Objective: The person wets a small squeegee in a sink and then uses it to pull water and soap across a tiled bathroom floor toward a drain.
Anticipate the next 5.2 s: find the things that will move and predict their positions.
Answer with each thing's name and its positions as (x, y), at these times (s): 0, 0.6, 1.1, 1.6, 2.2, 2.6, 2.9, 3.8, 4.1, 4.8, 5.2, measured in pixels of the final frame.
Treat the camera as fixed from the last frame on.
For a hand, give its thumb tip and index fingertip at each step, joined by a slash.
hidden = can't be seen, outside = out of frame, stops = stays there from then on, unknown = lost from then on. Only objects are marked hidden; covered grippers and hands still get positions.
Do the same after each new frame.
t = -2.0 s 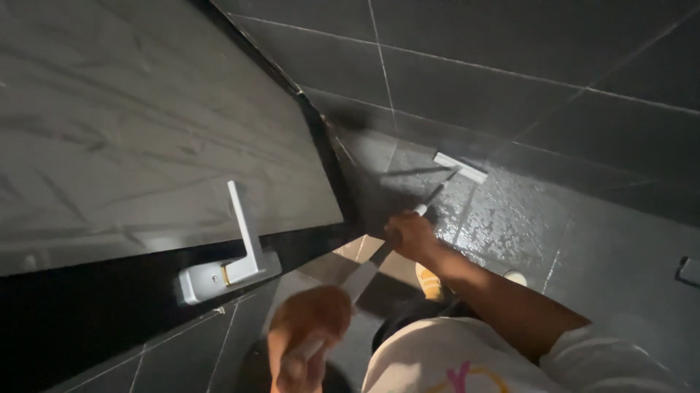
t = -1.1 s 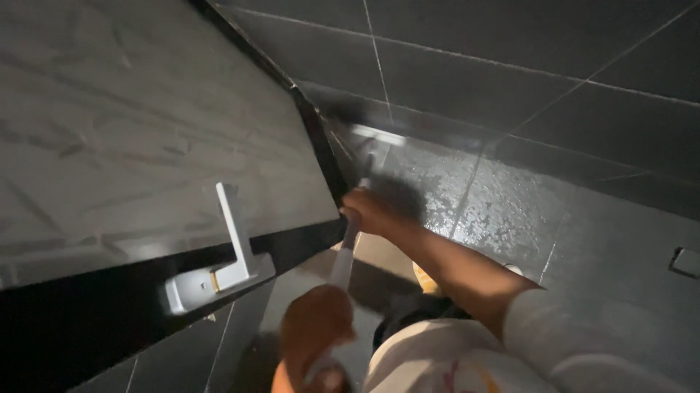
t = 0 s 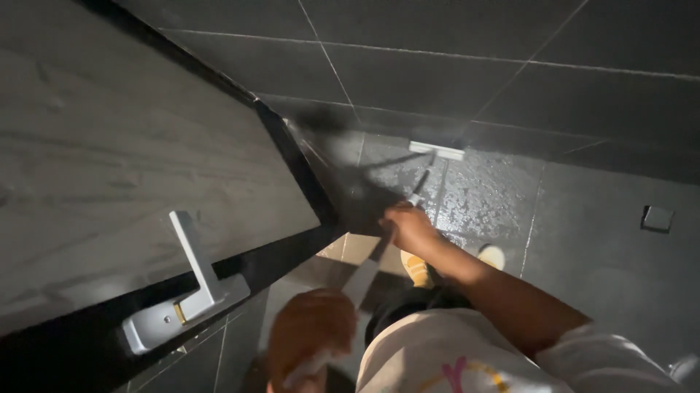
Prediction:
long-handled white floor squeegee: (412, 201) (391, 201) (390, 211) (472, 244) (438, 246) (397, 228) (417, 245) (486, 255) (472, 268) (461, 229) (486, 217)
black-framed frosted glass door: (148, 180) (148, 180) (148, 180) (148, 180) (148, 180) (148, 180) (148, 180) (148, 180) (148, 180) (240, 13) outside
left hand: (296, 368)/(330, 342) outside/(342, 366) outside/(401, 389) (456, 364)/(456, 355) (374, 318)/(370, 322) (350, 382)/(348, 376) (387, 309)/(379, 312) (455, 323)/(444, 324) outside/(447, 382) (346, 175)/(333, 144) (391, 68)/(366, 34)
right hand: (378, 223)/(385, 223) (363, 225)/(367, 216) (358, 236)/(365, 236) (450, 235)/(450, 231) (439, 234)/(435, 225) (366, 236)/(366, 230) (414, 233)/(417, 227) (474, 230)/(480, 236) (451, 241)/(455, 243) (462, 220)/(462, 217) (491, 206)/(495, 208)

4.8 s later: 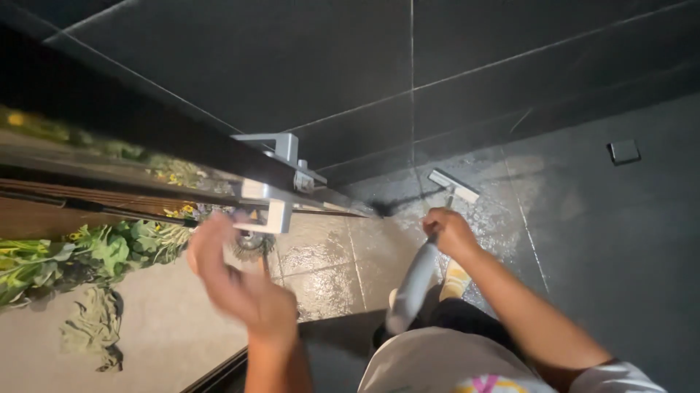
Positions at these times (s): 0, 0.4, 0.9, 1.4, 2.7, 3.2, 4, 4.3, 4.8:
long-handled white floor squeegee: (433, 237) (452, 218) (439, 240) (550, 212) (589, 253) (528, 235) (502, 296) (532, 343) (435, 385)
black-framed frosted glass door: (170, 158) (180, 126) (346, 181) stops
left hand: (273, 236)/(257, 219) (293, 146)/(262, 133) (401, 322)/(414, 301) (581, 262)/(574, 258) (649, 326)/(627, 305) (563, 248)/(542, 236) (496, 298)/(490, 289) (512, 387)/(505, 376) outside
right hand: (430, 229)/(429, 226) (450, 206)/(455, 206) (425, 237)/(425, 233) (525, 202)/(532, 206) (548, 239)/(546, 247) (503, 235)/(507, 237) (480, 275)/(478, 287) (516, 309)/(517, 321) (442, 333)/(436, 345)

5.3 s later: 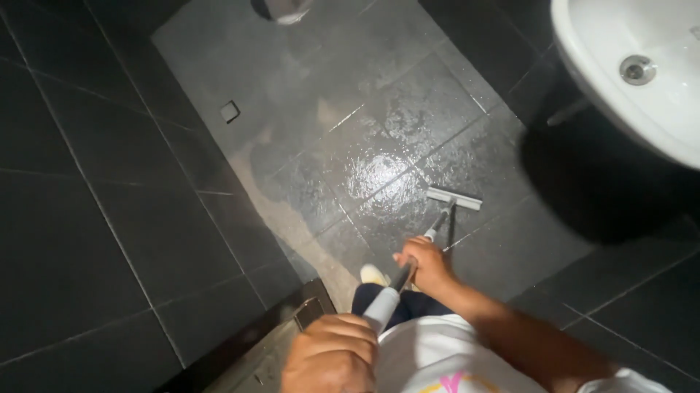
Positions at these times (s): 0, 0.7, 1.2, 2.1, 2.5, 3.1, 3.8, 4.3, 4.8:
long-handled white floor squeegee: (404, 274) (418, 310) (435, 325) outside (507, 365) (546, 371) (584, 346) (573, 392) (492, 344)
left hand: (372, 390)/(358, 384) outside outside outside outside outside outside outside outside
right hand: (393, 257)/(407, 261) (407, 279)/(419, 289) (431, 286)/(435, 292) (447, 327)/(453, 339) (490, 306)/(494, 314) (525, 303)/(519, 307) (546, 277)/(550, 285) (527, 314)/(533, 322) (464, 310)/(467, 300)

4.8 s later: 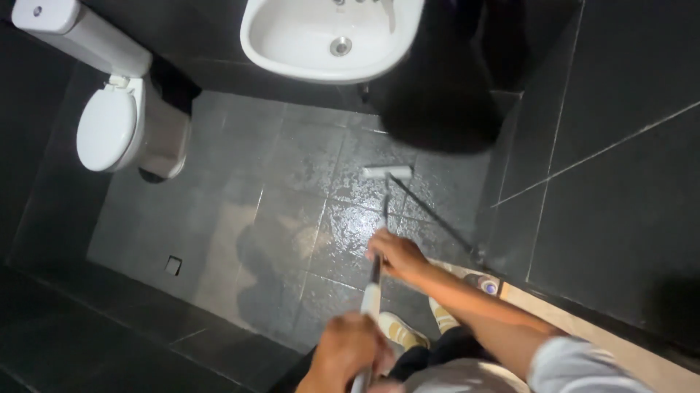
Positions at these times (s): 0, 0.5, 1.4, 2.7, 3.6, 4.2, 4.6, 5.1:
long-handled white floor squeegee: (376, 267) (412, 246) (394, 320) (333, 350) outside (290, 385) outside (351, 335)
left hand: (380, 361)/(372, 359) outside/(437, 344) outside outside outside outside outside outside
right hand: (379, 264)/(375, 255) (407, 234)/(405, 235) (403, 308)/(400, 301) (335, 319)/(332, 318) outside (306, 358)/(302, 346) (359, 352)/(348, 350) (368, 312)/(360, 309)

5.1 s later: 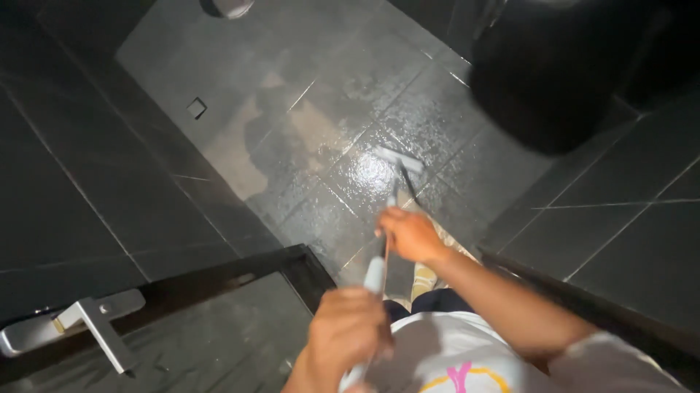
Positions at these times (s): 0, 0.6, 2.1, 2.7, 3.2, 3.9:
long-handled white floor squeegee: (386, 242) (401, 193) (352, 145) (351, 115) (372, 53) (382, 35)
left hand: (384, 388)/(382, 352) (413, 271)/(404, 271) (273, 183)/(285, 177) (289, 126)/(284, 129) (326, 47)/(338, 59) (334, 19)/(345, 37)
right hand: (387, 236)/(382, 230) (395, 184)/(394, 177) (364, 166)/(362, 156) (374, 121)/(369, 123) (386, 63)/(383, 66) (393, 61)/(391, 62)

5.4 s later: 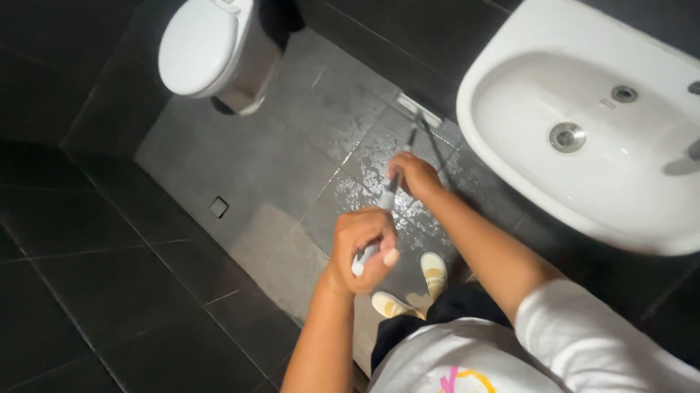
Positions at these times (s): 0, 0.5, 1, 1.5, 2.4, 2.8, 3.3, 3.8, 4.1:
long-handled white floor squeegee: (394, 183) (395, 201) (345, 261) (348, 226) (337, 234) (294, 312) (271, 295) (221, 324) (227, 392)
left hand: (399, 256)/(384, 251) (401, 283)/(387, 278) (242, 383)/(265, 358) (337, 312)/(327, 313) (357, 339)/(349, 322) outside outside/(236, 392) outside outside
right hand: (396, 164)/(393, 174) (399, 172)/(396, 166) (364, 242)/(359, 240) (360, 201)/(358, 207) (343, 201)/(342, 206) (315, 285)/(325, 287) (290, 274)/(301, 270) (247, 296)/(262, 290) (265, 361)/(273, 356)

